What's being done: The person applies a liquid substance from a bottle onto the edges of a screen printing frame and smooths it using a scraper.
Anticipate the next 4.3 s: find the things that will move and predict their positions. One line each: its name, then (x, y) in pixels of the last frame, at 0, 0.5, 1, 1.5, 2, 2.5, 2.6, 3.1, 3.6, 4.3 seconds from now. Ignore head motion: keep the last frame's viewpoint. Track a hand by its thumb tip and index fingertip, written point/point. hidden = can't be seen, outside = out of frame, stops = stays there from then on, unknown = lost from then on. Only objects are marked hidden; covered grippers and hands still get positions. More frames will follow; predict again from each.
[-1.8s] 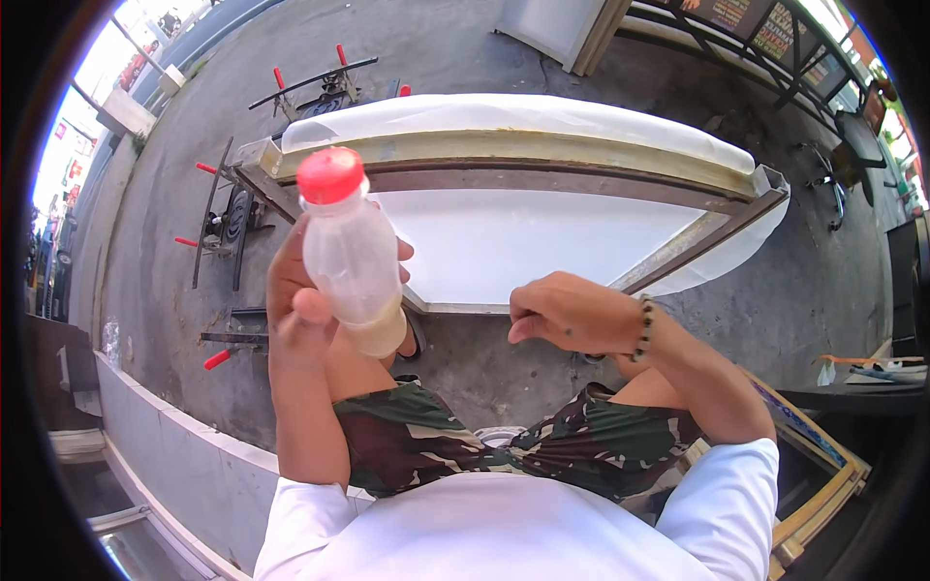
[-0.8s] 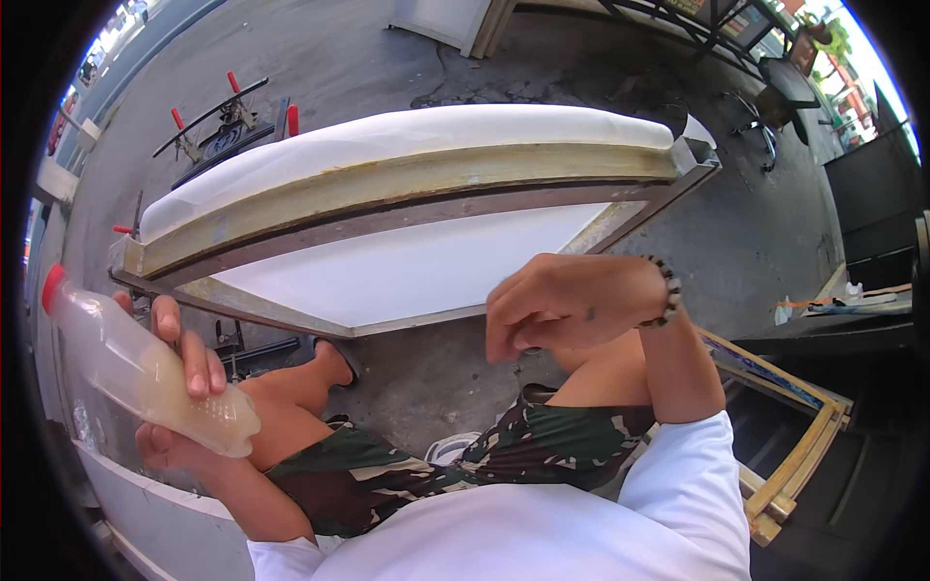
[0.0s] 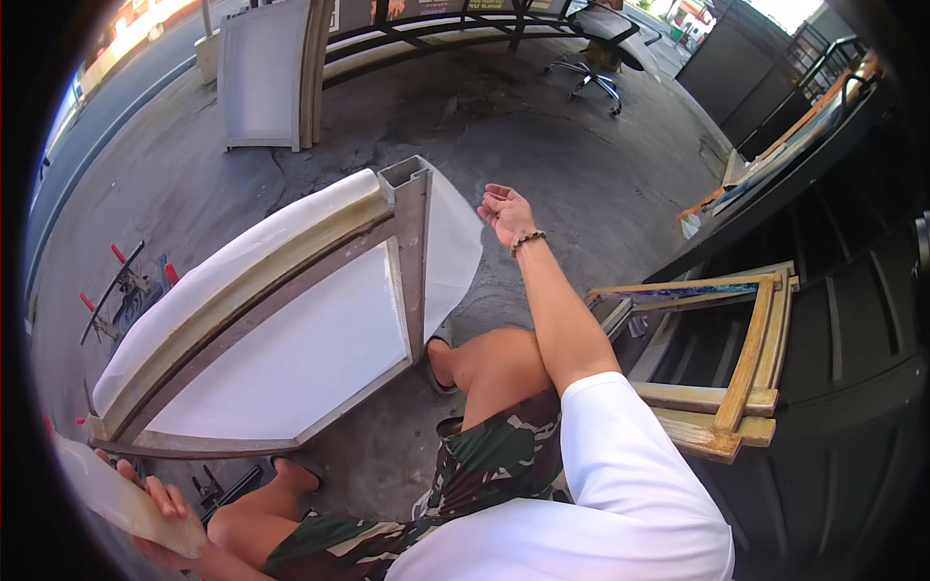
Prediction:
plastic glue bottle with red cap: (124, 498) (130, 492) (153, 427) (103, 292) (102, 196) (196, 133) (208, 130) (211, 121) (242, 112) (264, 89)
left hand: (140, 527)/(105, 451) (143, 519)/(110, 438) (164, 490)/(168, 423) (100, 377)/(61, 320) (110, 200)/(102, 158) (237, 132)/(211, 101) (249, 128)/(211, 95) (258, 121)/(227, 87) (262, 94)/(248, 81) (299, 80)/(272, 57)
right hand: (486, 195)/(489, 186) (543, 251)/(544, 243) (506, 134)/(503, 129) (175, 155)/(173, 111) (223, 227)/(210, 161) (319, 149)/(343, 162) (316, 148)/(328, 165) (337, 162)/(318, 141) (340, 154)/(314, 149) (339, 151)/(312, 147)

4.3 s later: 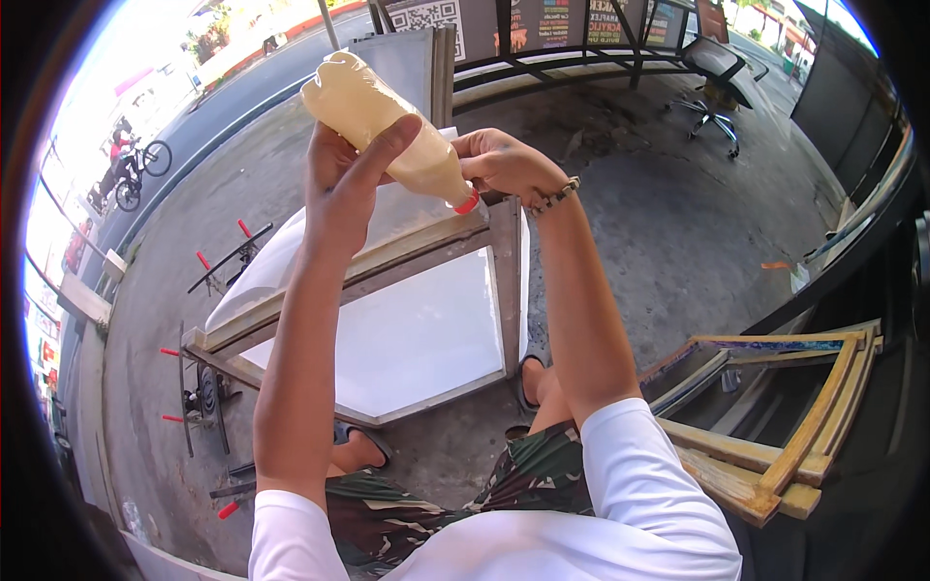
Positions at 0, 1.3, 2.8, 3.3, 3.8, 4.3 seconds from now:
plastic glue bottle with red cap: (387, 128) (377, 118) (229, 190) (178, 231) (151, 260) (133, 289)
screen printing frame with white mesh: (403, 312) (401, 313) (393, 321) stops
left hand: (411, 125)/(392, 104) (420, 123)/(388, 87) (271, 186)/(248, 153) (216, 224)/(194, 184) (181, 250)/(161, 219) (155, 281)/(136, 252)
right hand: (451, 177)/(430, 171) (452, 127)/(439, 173) (452, 121)/(438, 172) (457, 119)/(447, 170) (461, 121)/(451, 170) (455, 127)/(449, 171)

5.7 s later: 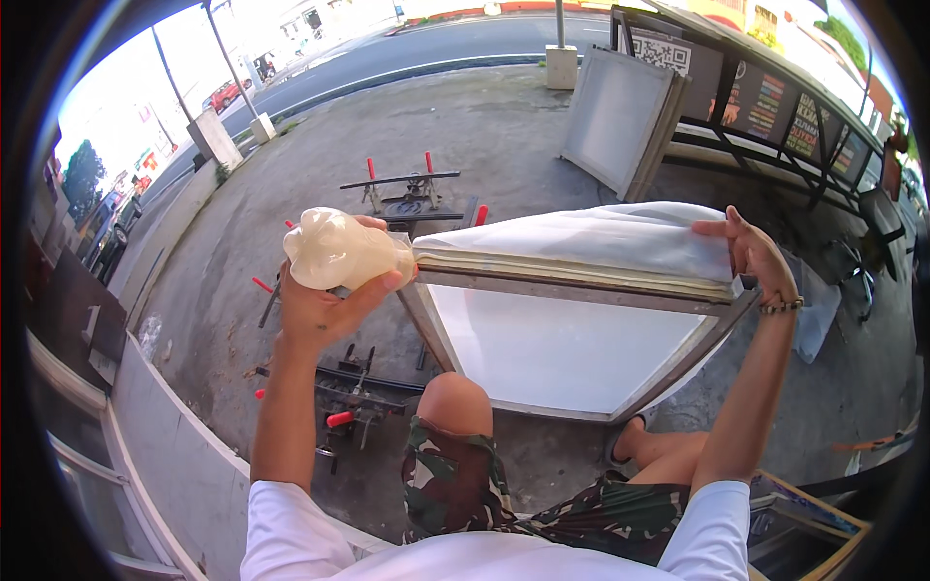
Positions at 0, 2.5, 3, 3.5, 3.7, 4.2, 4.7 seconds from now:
plastic glue bottle with red cap: (346, 253) (353, 496) stops
small green scraper: hidden (362, 575) (292, 510) (365, 283) (380, 268) (411, 248) (402, 251)
screen printing frame with white mesh: (559, 331) (582, 309) (572, 325) (560, 327) stops
left hand: (398, 276)/(374, 233) (374, 580)/(355, 575) (286, 513)/(288, 511) (358, 281)/(351, 248) (377, 268)/(368, 230) (409, 253)/(406, 217) (405, 256)/(402, 223)
right hand: (734, 205)/(703, 231) (745, 204)/(733, 201) (735, 212)/(713, 223) (724, 224)/(700, 230) stops

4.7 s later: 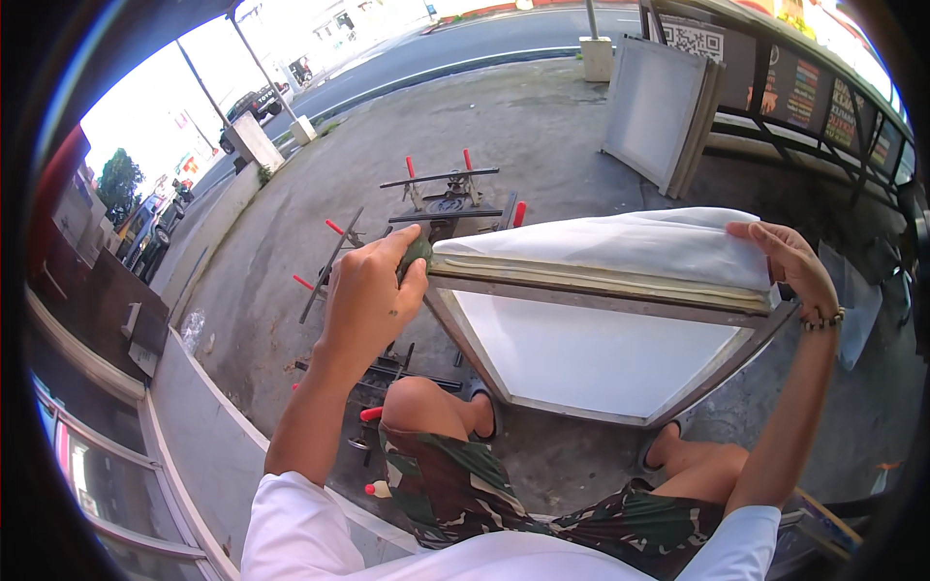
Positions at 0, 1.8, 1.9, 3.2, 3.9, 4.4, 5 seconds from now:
small green scraper: (417, 256) (746, 299) (745, 298) (779, 298) (705, 291) (755, 301) (508, 268)
screen printing frame with white mesh: (584, 331) (606, 329) (607, 329) (619, 342) (584, 340) (578, 337) (605, 339)
left hand: (419, 261)/(417, 227) (741, 292)/(726, 268) (741, 290)/(726, 267) (765, 297)/(754, 276) (686, 287)/(671, 266) (737, 304)/(726, 276) (503, 260)/(488, 239)

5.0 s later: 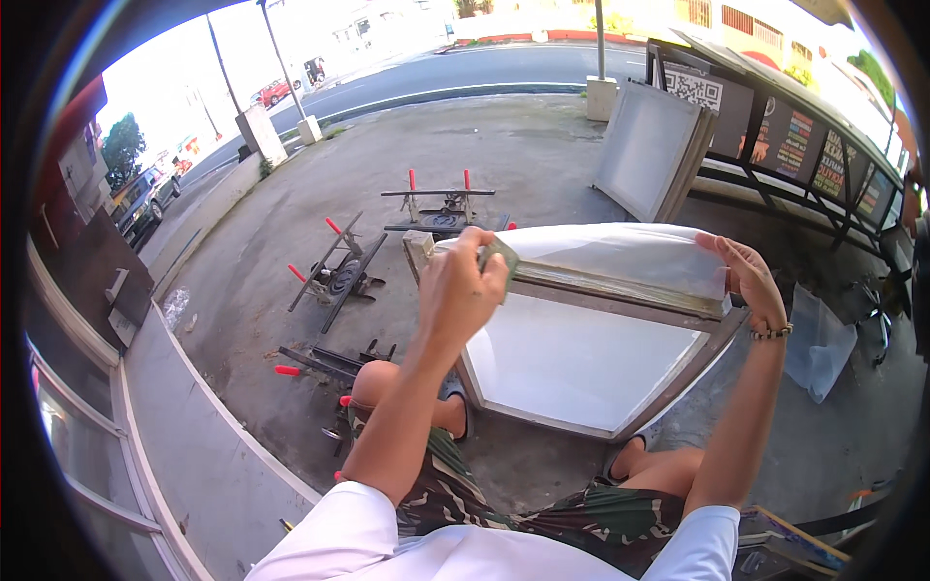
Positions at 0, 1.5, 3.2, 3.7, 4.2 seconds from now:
plastic glue bottle with red cap: (345, 480) (345, 480) (346, 477) (315, 466) (319, 468)
small green scraper: (498, 261) (485, 282) (343, 546) stops
screen printing frame with white mesh: (574, 337) (571, 331) hidden (602, 335) (576, 333)
left hand: (495, 255)/(483, 238) (485, 280)/(475, 254) (363, 489)/(341, 475) (322, 470)/(305, 472) (283, 443)/(264, 445)

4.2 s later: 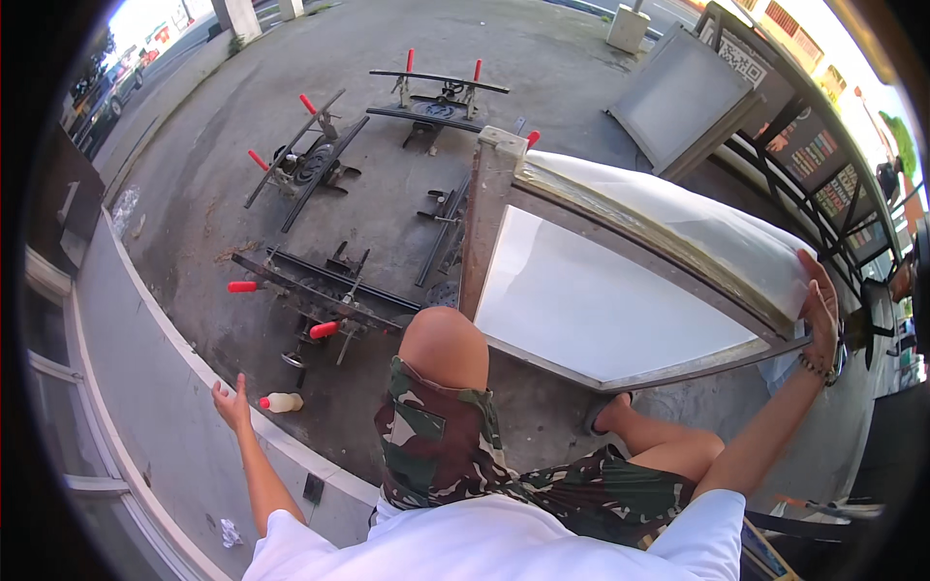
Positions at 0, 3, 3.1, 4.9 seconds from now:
screen printing frame with white mesh: (618, 288) (717, 366) (725, 383) hidden
left hand: (241, 376)/(220, 379) (764, 210)/(763, 175) (817, 339)/(832, 314) unknown
right hand: (814, 281)/(802, 253) (774, 377)/(784, 372) (773, 379)/(783, 374) (766, 356)/(755, 343)

